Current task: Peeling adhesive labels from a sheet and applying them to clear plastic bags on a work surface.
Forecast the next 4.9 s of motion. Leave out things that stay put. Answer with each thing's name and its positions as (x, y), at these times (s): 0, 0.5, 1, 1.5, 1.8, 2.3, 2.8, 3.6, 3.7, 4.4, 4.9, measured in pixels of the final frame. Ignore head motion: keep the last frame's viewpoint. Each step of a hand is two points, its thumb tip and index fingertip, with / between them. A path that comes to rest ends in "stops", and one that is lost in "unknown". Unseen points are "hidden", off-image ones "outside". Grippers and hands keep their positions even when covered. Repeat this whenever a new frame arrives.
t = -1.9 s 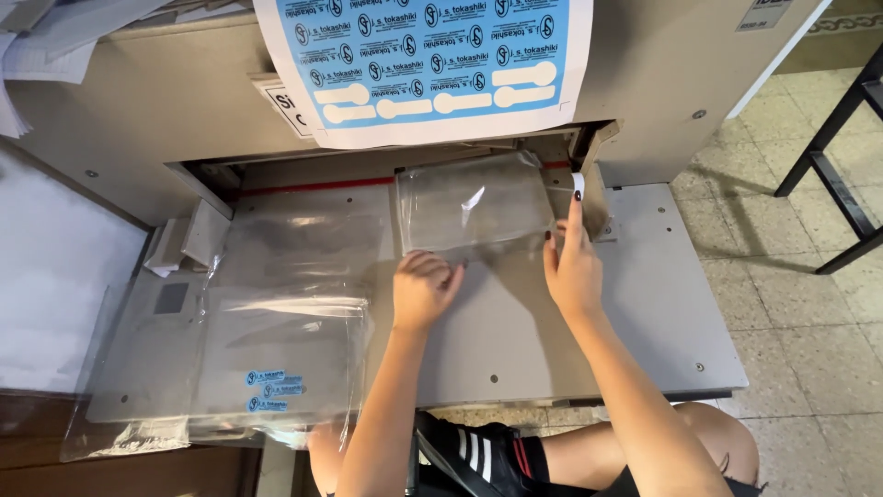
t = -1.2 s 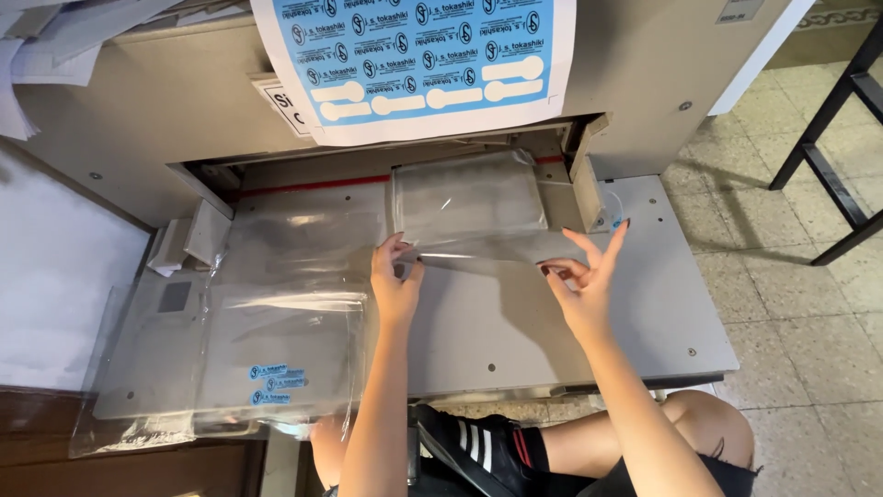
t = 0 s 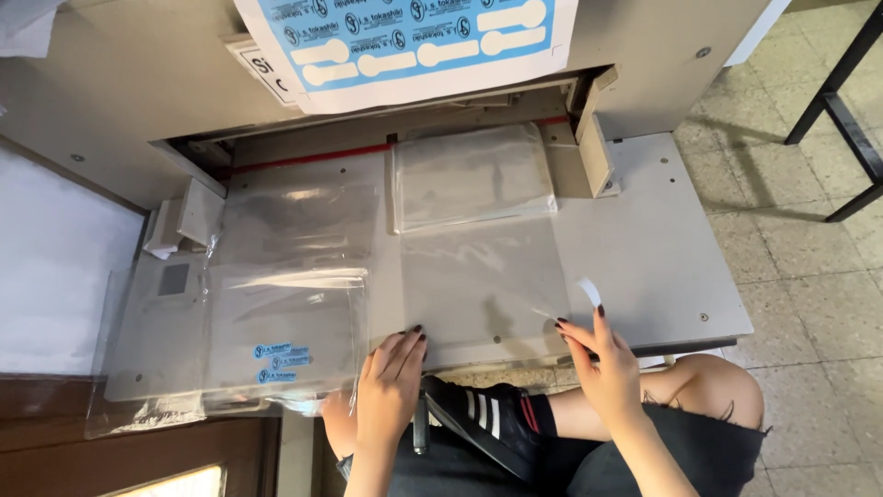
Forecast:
blue adhesive label: (589, 291) (571, 335) (579, 338) (576, 340) (577, 338) (539, 344) (509, 309) (494, 324) (492, 316) (490, 310) (489, 307)
left hand: (412, 351)/(421, 340) (445, 386)/(452, 356) (450, 392)/(457, 363) (443, 390)/(454, 364) (437, 391)/(449, 363) (497, 384)/(476, 343) (502, 342)/(500, 324) (471, 322)/(469, 326) (470, 316)/(467, 318) (471, 306)/(464, 314) (476, 307)/(465, 316)
right hand: (569, 339)/(599, 302) (571, 365)/(577, 355) (578, 369)/(576, 355) (579, 372)/(575, 358) (573, 370)/(570, 358) (540, 354)/(536, 346) (523, 345)/(525, 308) (514, 314)/(508, 308) (519, 308)/(515, 302) (507, 305)/(508, 303) (502, 311)/(502, 288)

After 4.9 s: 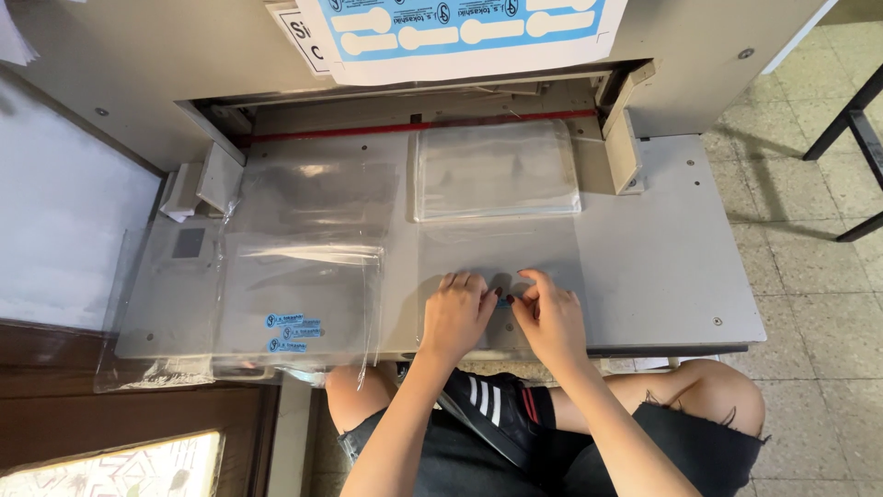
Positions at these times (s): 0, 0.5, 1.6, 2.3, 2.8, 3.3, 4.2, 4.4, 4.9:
clear plastic bag: (502, 273) (502, 273) (502, 273) (500, 288) (487, 185) (231, 245) (301, 295) (297, 309) (297, 309)
blue adhesive label: (505, 297) (505, 299) (505, 302) (508, 330) (408, 323) (215, 311) (305, 329) (299, 335) (299, 335)
left hand: (492, 295)/(480, 303) (493, 295)/(479, 304) (483, 298)/(454, 287) (485, 348)/(497, 341) (441, 192)/(464, 186) (172, 313)/(174, 303) (294, 365)/(307, 326) (370, 305)/(380, 289) (463, 210)/(450, 193)
right hand: (518, 301)/(519, 278) (518, 301)/(520, 281) (538, 298)/(547, 277) (605, 288)/(595, 268) (557, 220)/(547, 198) (557, 190)/(541, 177) (530, 206)/(529, 203) (526, 213)/(527, 208) (556, 190)/(568, 165)

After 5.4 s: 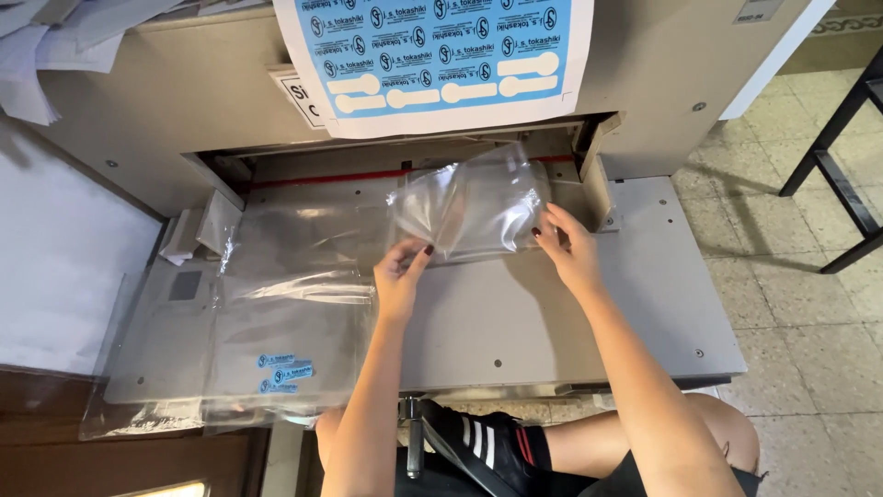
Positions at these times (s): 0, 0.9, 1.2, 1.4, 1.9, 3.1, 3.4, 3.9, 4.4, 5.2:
clear plastic bag: (466, 203) (481, 200) (478, 209) (476, 207) (482, 203) (479, 202) (488, 202) (456, 222) (474, 260) (492, 314)
left hand: (430, 247)/(421, 236) (411, 222)/(414, 219) (411, 227)/(410, 217) (415, 225)/(410, 215) (417, 224)/(401, 205) (419, 221)/(391, 201) (433, 219)/(407, 195) (546, 207)/(550, 190) (573, 319)/(566, 329) (495, 388)/(499, 357)
right hand: (536, 232)/(549, 206) (554, 218)/(555, 217) (537, 208)/(549, 190) (540, 206)/(549, 186) (546, 200)/(555, 190) (540, 171)/(540, 166) (554, 172)/(549, 175) (552, 218)/(547, 207) (556, 176)/(533, 162) (543, 388)/(540, 345)

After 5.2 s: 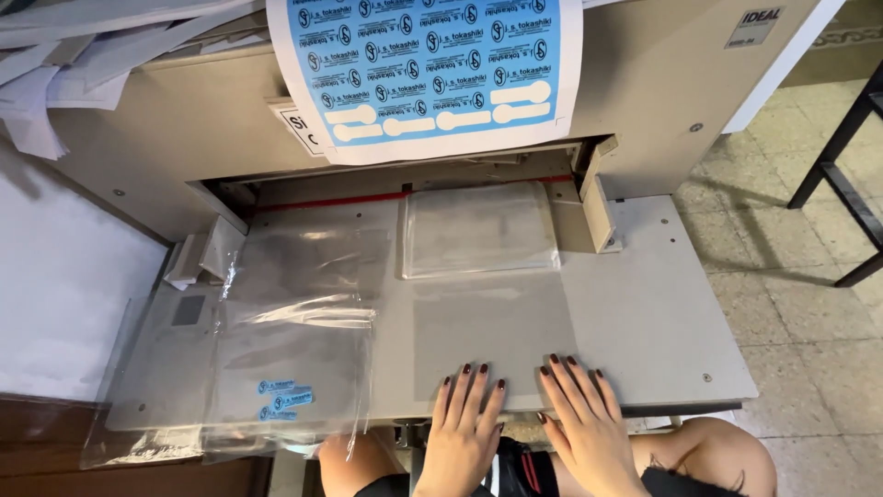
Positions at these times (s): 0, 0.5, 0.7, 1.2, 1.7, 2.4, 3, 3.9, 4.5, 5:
blue adhesive label: (458, 101) (458, 101) (458, 101) (458, 101) (458, 101) (458, 101) hidden hidden hidden (491, 101)
sheet of blue labels: (429, 66) (429, 66) (429, 66) (429, 66) (429, 66) (410, 63) (420, 46) (415, 83) (421, 89) (422, 91)
left hand: (497, 417)/(502, 385) (487, 431)/(501, 397) (487, 436)/(503, 400) (486, 441)/(503, 407) (480, 453)/(482, 410) (481, 237)/(469, 194) (486, 131)/(481, 93) (456, 121)/(463, 112) (452, 113)/(460, 123) (443, 119)/(458, 138)
right hand: (548, 418)/(543, 373) (561, 424)/(551, 383) (563, 430)/(551, 388) (565, 438)/(545, 398) (566, 437)/(551, 396) (522, 100)/(534, 74) (512, 123)/(497, 122) (491, 120)/(490, 103) (492, 120)/(497, 103) (492, 121)/(500, 105)

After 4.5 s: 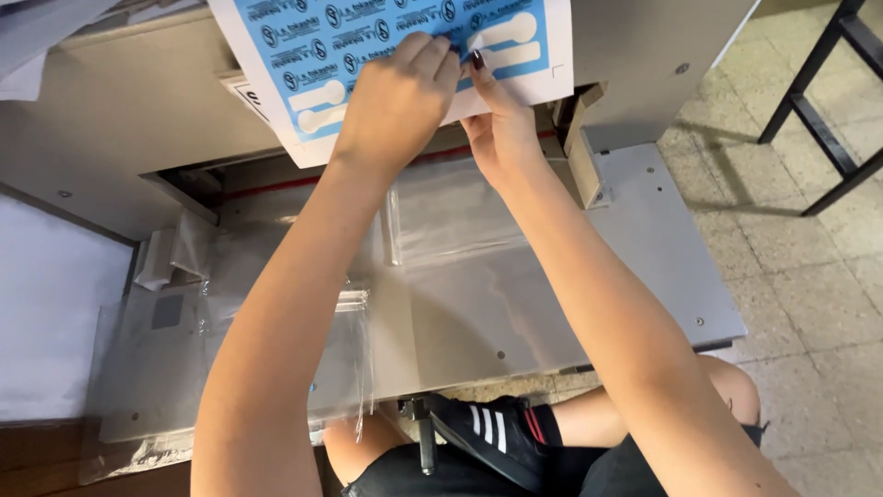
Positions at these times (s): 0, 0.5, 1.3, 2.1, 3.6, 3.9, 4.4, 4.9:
blue adhesive label: hidden (468, 45) (468, 42) (345, 50) (514, 343) (499, 332) stops
sheet of blue labels: (393, 34) (393, 38) (398, 24) (405, 27) (411, 82) stops
left hand: (427, 62)/(438, 73) (419, 70)/(437, 90) (438, 59)/(447, 63) (325, 66)/(344, 60) (499, 355)/(481, 340) (481, 341)/(468, 328) stops
right hand: (472, 66)/(474, 47) (472, 68)/(477, 49) (478, 58)/(482, 40) (495, 77)/(483, 81) (536, 342)/(531, 317) (522, 330)/(518, 319) (514, 325)/(509, 304) (514, 329)/(509, 309)

